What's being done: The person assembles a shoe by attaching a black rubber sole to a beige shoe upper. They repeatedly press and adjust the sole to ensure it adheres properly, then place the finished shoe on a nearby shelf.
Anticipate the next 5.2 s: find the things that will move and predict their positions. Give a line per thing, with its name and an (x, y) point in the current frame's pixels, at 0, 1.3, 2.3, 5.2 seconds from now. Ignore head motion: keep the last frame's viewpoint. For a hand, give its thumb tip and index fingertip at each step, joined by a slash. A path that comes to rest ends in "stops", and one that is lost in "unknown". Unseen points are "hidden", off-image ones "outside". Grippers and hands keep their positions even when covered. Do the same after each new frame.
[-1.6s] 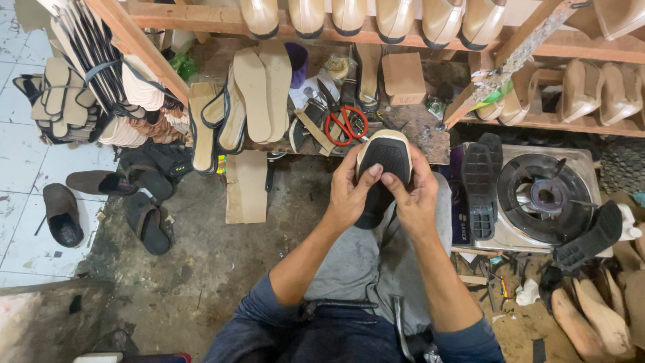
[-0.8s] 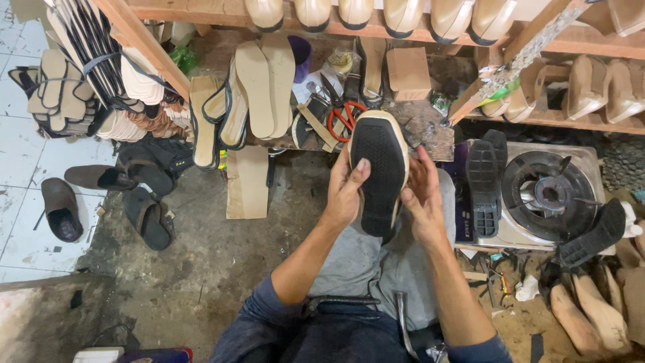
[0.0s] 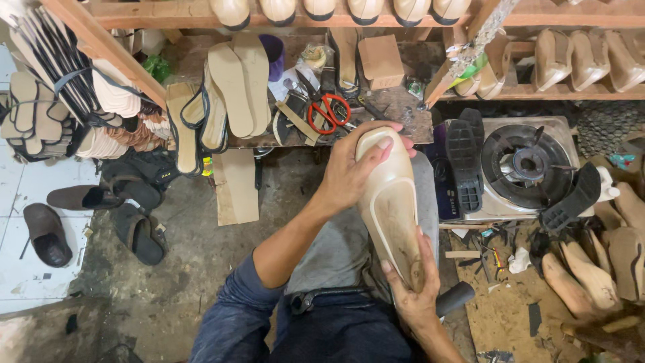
beige shoe with black sole: (391, 207) (392, 177) (403, 200) (385, 198)
left hand: (389, 142)/(401, 127) (377, 204)/(375, 182) (369, 203)/(351, 173) unknown
right hand: (386, 264)/(419, 233) (409, 240)/(434, 197) (403, 237)/(425, 203) (403, 224)/(407, 195)

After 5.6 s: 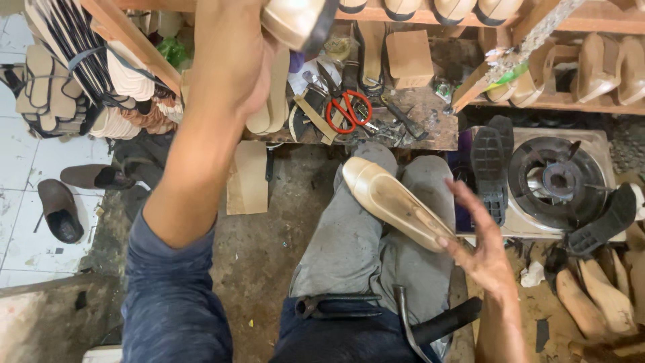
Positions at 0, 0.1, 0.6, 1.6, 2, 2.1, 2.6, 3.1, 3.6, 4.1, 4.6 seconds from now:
beige shoe with black sole: (300, 22) (339, 62) (562, 225) (553, 227) (532, 201) (529, 201) (495, 213) (544, 214) (536, 201) (543, 205) (527, 179)
left hand: (273, 2)/outside (303, 32)/(313, 7) (502, 225)/(507, 162) (529, 237)/(529, 175) (529, 192)/(518, 133) (530, 186)/(516, 129) (513, 164)/(506, 119) (515, 217)/(522, 126) (484, 238)/(546, 179) (491, 256)/(552, 172) (470, 195)/(470, 131)
right hand: (434, 234)/(457, 182) (440, 214)/(492, 172) (454, 192)/(572, 175) (422, 200)/(508, 154) (417, 191)/(472, 157) (415, 198)/(478, 160) (425, 216)/(455, 170) (441, 208)/(504, 166) (473, 146)/(522, 149) (472, 154)/(528, 161) (474, 170)/(484, 182)

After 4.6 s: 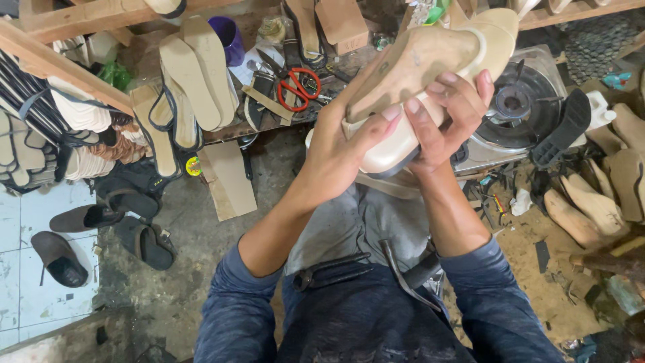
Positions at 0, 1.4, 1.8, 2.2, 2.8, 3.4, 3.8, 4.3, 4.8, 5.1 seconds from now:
beige shoe with black sole: (393, 185) (363, 162) (381, 149) (363, 128) (372, 147) (369, 77) (382, 62) (380, 60) (376, 58) (372, 65)
beige shoe with black sole: (423, 86) outside stops
left hand: (391, 120)/(382, 63) (256, 2)/outside (343, 117)/(359, 104) (364, 157)/(343, 95) (376, 178)/(336, 119) (324, 58)/(356, 40) (333, 38)/(376, 18) (331, 38)/(374, 23) (326, 36)/(373, 20) (330, 51)/(362, 37)
right hand: (406, 103)/(411, 108) (389, 197)/(404, 158) (372, 174)/(400, 132) (339, 151)/(374, 104) (350, 167)/(386, 125) (351, 139)/(412, 76) (363, 128)/(422, 54) (364, 129)/(422, 57) (364, 132)/(419, 63) (377, 136)/(421, 69)

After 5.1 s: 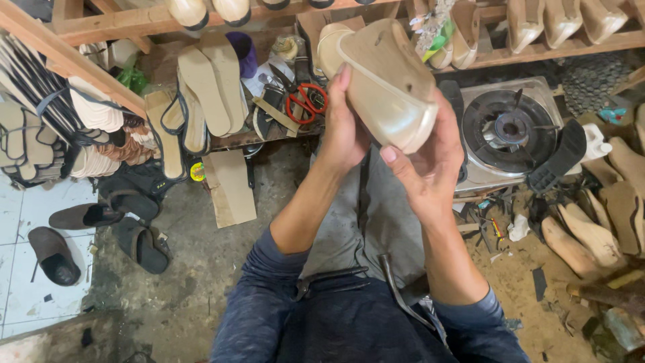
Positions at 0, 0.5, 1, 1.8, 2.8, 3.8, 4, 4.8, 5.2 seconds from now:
beige shoe with black sole: (381, 86) (375, 100) (369, 95) (390, 142) (498, 16) (496, 25) stops
beige shoe upper without sole: (524, 25) (524, 25) (524, 25) (524, 25) (524, 25) (545, 9) (561, 18) (374, 174) (362, 161)
left hand: (342, 71)/(372, 60) (348, 104)/(353, 79) (346, 112)/(339, 85) (377, 167)/(371, 143) (349, 174)/(354, 162) (352, 173)/(359, 162) (351, 172)/(357, 161) (335, 149)/(321, 139) (332, 148)/(320, 130)
right hand: (382, 151)/(427, 93) (373, 175)/(411, 125) (364, 169)/(406, 121) (386, 202)/(407, 170) (490, 25)/(521, 1) (544, 12)/outside (569, 40)/(589, 24) (408, 209)/(409, 170) (386, 202)/(385, 149)

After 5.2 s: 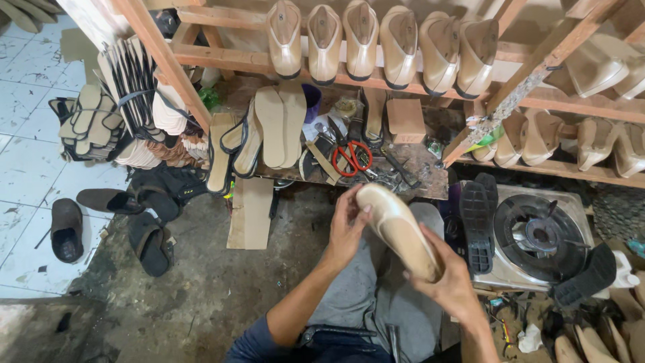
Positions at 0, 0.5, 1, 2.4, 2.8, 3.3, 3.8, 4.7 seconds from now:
beige shoe upper without sole: (399, 232) (398, 231) (419, 227) (458, 271) (452, 278) (455, 287) (579, 257) (420, 261)
left hand: (369, 209)/(361, 190) (331, 191)/(332, 178) (380, 206)/(388, 193) (459, 212)/(495, 220) (468, 239)/(472, 210) (468, 247)/(472, 216) (370, 246)/(373, 226) (399, 217)/(410, 207)
right hand: (410, 278)/(420, 226) (411, 269)/(419, 225) (434, 262)/(421, 232) (451, 281)/(415, 280) (429, 285)/(401, 277) (423, 292)/(397, 289) (578, 267)/(580, 265) (442, 276)/(413, 263)

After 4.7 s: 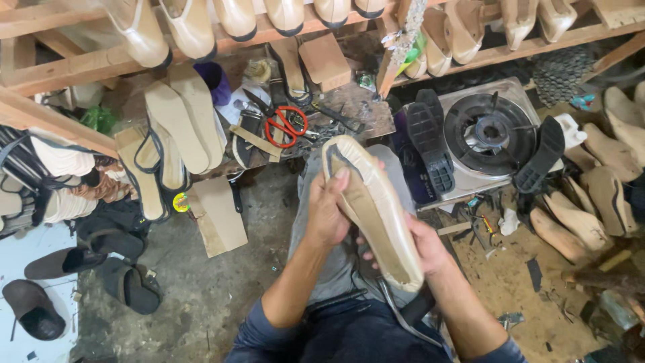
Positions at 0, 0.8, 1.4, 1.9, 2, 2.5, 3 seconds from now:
beige shoe upper without sole: (373, 212) (322, 166) (321, 173) (329, 169) (331, 170) (329, 169) (322, 167)
cobbler's hammer with black handle: (413, 308) (424, 220) (371, 186) (387, 106) (353, 118) (360, 108) (379, 108)
left hand: (341, 172)/(351, 155) (327, 156)/(315, 123) (328, 158)/(317, 126) (336, 160)/(322, 129) (338, 159)/(323, 129) (334, 160)/(320, 131) (328, 158)/(314, 127)
right hand: (404, 212)/(375, 208) (406, 240)/(406, 226) (356, 200)/(365, 194) (375, 146)/(377, 128) (361, 150)/(360, 118) (361, 141)/(355, 110) (373, 140)/(375, 131)

